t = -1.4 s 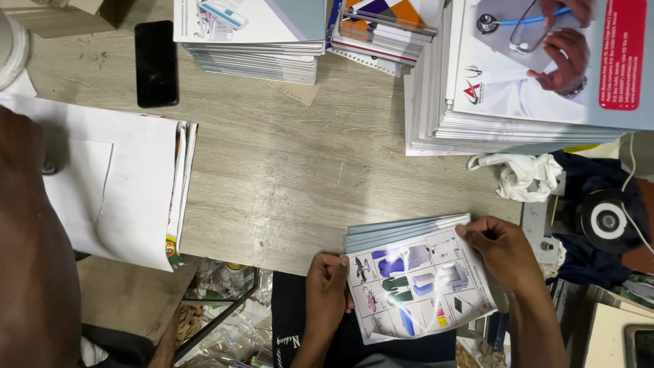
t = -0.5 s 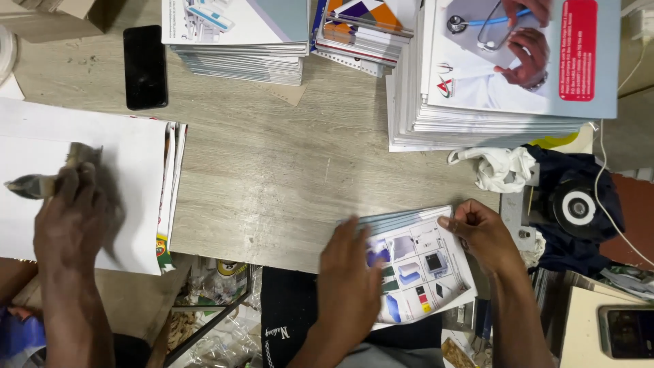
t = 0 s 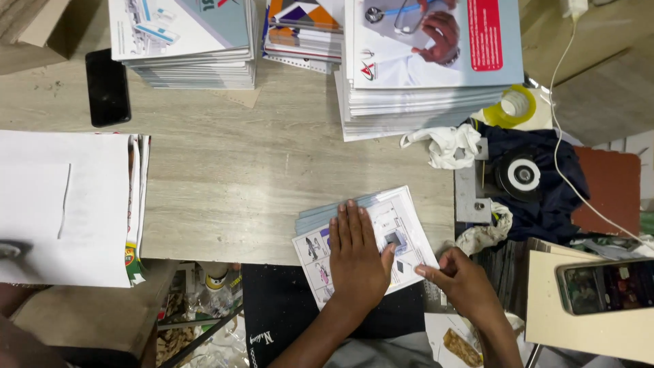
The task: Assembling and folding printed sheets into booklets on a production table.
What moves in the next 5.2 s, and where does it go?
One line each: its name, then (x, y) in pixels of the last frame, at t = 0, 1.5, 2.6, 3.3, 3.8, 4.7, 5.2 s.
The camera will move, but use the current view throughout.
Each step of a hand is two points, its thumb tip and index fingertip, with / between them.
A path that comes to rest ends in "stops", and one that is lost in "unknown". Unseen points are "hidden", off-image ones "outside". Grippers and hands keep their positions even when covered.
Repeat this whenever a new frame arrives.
printed product sheet mounted on a board: (370, 250) (375, 226) (344, 216) stops
stack of blue-edged cover boards: (363, 243) (374, 238) (345, 217) stops
white wiping cloth: (450, 146) (450, 146) (419, 140) (265, 241) (290, 195) (392, 232) (382, 178)
left hand: (395, 244)/(363, 209) (314, 262)/(309, 210) (339, 191)/(301, 166) (237, 251)/(253, 239) (18, 229)/outside (307, 164)/(302, 151) (297, 181)/(275, 152)
right hand: (419, 269)/(442, 275) (417, 246)/(423, 214) (420, 136)/(429, 152) (287, 246)/(280, 255) (308, 210)/(308, 217) (388, 229)/(393, 239) (372, 178)/(373, 199)

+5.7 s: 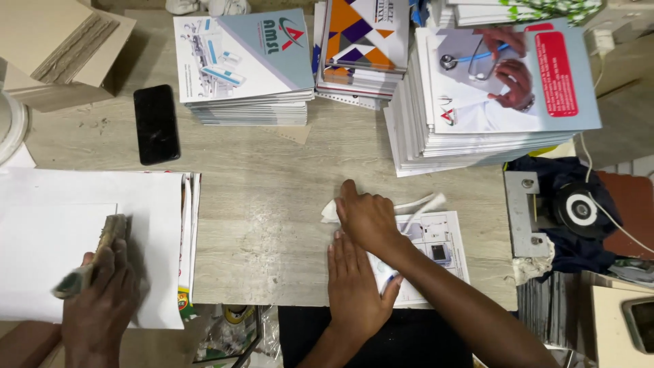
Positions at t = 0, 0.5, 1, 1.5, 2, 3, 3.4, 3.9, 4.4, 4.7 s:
white wiping cloth: (342, 212) (406, 229) (395, 235) (447, 218) (349, 247) (433, 283) (436, 269) (441, 201) (496, 208) (496, 208)
left hand: (402, 274)/(354, 235) (379, 265)/(350, 236) (366, 266)/(344, 236) (418, 316)/(394, 274) (445, 320)/(434, 278) (389, 253)/(358, 222) (375, 251)/(341, 225) (374, 281)/(354, 246) (371, 281)/(338, 246) (378, 285)/(343, 248)
right hand: (338, 200)/(349, 196) (395, 235)/(392, 245) (385, 245)/(380, 258) (426, 220)/(435, 234) (344, 253)/(352, 262) (416, 286)/(421, 308) (429, 268)/(421, 287) (451, 198)/(449, 200) (537, 210)/(546, 202) (460, 265)/(468, 245)

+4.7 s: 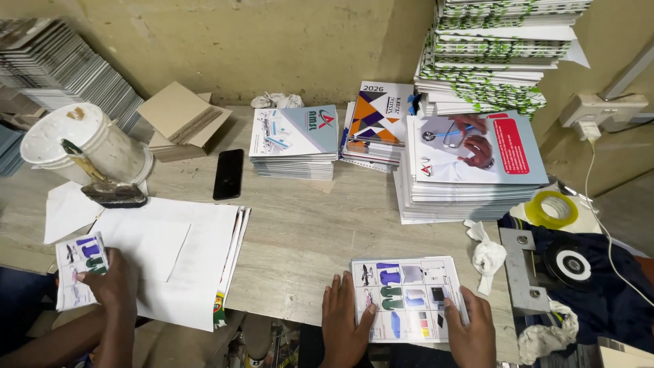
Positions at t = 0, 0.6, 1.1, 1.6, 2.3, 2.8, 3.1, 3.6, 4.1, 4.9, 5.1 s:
printed product sheet mounted on a board: (409, 298) (394, 293) (344, 206) (346, 204) (346, 210) stops
printed product sheet: (82, 270) (82, 270) (82, 270) (257, 260) (323, 305) outside (412, 335) (436, 306) (432, 268) (418, 281) (425, 282)
left hand: (372, 304)/(348, 272) (348, 296)/(331, 272) (298, 285)/(278, 261) (278, 272)/(278, 256) (343, 297)/(349, 283) (385, 320)/(390, 316) (358, 322)/(359, 322) (358, 270)/(359, 281) (358, 267)/(358, 279) (364, 278)/(350, 262) (362, 278)/(350, 264)
right hand: (450, 301)/(462, 288) (442, 304)/(449, 281) (379, 222)/(383, 208) (380, 208)/(385, 203) (374, 279)/(374, 263) (402, 326)/(402, 328) (449, 343)/(446, 344) (449, 265)/(450, 269) (447, 260)/(451, 268) (450, 271)/(455, 268) (458, 276)/(463, 271)

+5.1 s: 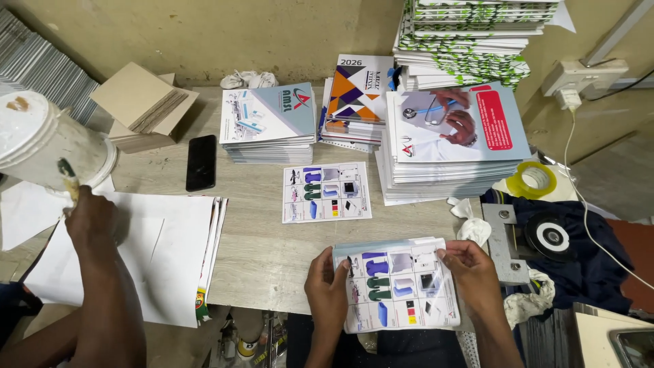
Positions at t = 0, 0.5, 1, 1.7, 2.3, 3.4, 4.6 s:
printed product sheet: (399, 287) (402, 305) (403, 314) (401, 318) (402, 322) (401, 326) (401, 280)
left hand: (344, 263)/(332, 249) (350, 274)/(339, 252) (346, 281)/(348, 263) (343, 282)/(349, 271) (341, 285)/(344, 272) (343, 291)/(349, 287) (407, 261)/(393, 223)
right hand: (440, 255)/(445, 248) (447, 266)/(457, 255) (452, 273)/(462, 269) (454, 273)/(463, 281) (453, 275)/(453, 279) (454, 275)/(448, 264) (423, 239)/(428, 238)

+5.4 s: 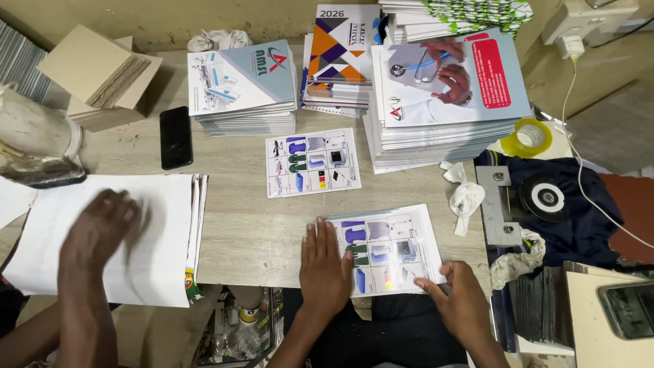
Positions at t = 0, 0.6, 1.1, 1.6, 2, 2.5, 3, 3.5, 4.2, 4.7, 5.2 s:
printed product sheet: (382, 252) (375, 252) (372, 255) stops
left hand: (349, 251)/(326, 223) (407, 287)/(387, 248) (314, 235)/(316, 221) (322, 232)/(325, 229) (317, 253)/(317, 242) (328, 271)/(326, 260) (319, 277)/(315, 262) (326, 297)/(325, 288) (321, 260)/(319, 262) (317, 259)/(320, 266) (320, 251)/(317, 256)
right hand: (419, 279)/(442, 276) (419, 279)/(438, 276) (410, 270)/(425, 258) (361, 256)/(370, 265) stops

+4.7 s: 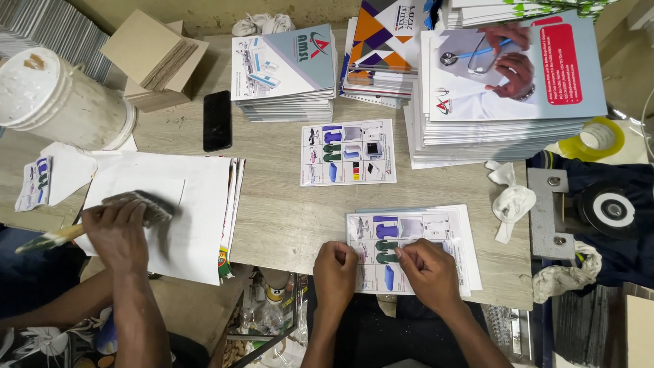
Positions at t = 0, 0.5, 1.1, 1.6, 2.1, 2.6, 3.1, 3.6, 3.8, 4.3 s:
left hand: (350, 249)/(352, 257) (353, 242)/(349, 247) (353, 239)/(351, 251) (353, 242)/(351, 253) (353, 232)/(348, 247) (367, 232)/(355, 234) (374, 231)/(370, 243) (346, 219)/(333, 199) (438, 277)/(423, 238) (376, 220)/(349, 196)
right hand: (398, 253)/(403, 262) (399, 252)/(402, 261) (399, 252)/(404, 261) (399, 251)/(403, 262) (397, 249)/(402, 259) (396, 249)/(399, 257) (395, 245)/(402, 257) (404, 245)/(404, 256) (450, 239)/(434, 262) (463, 242)/(441, 265)

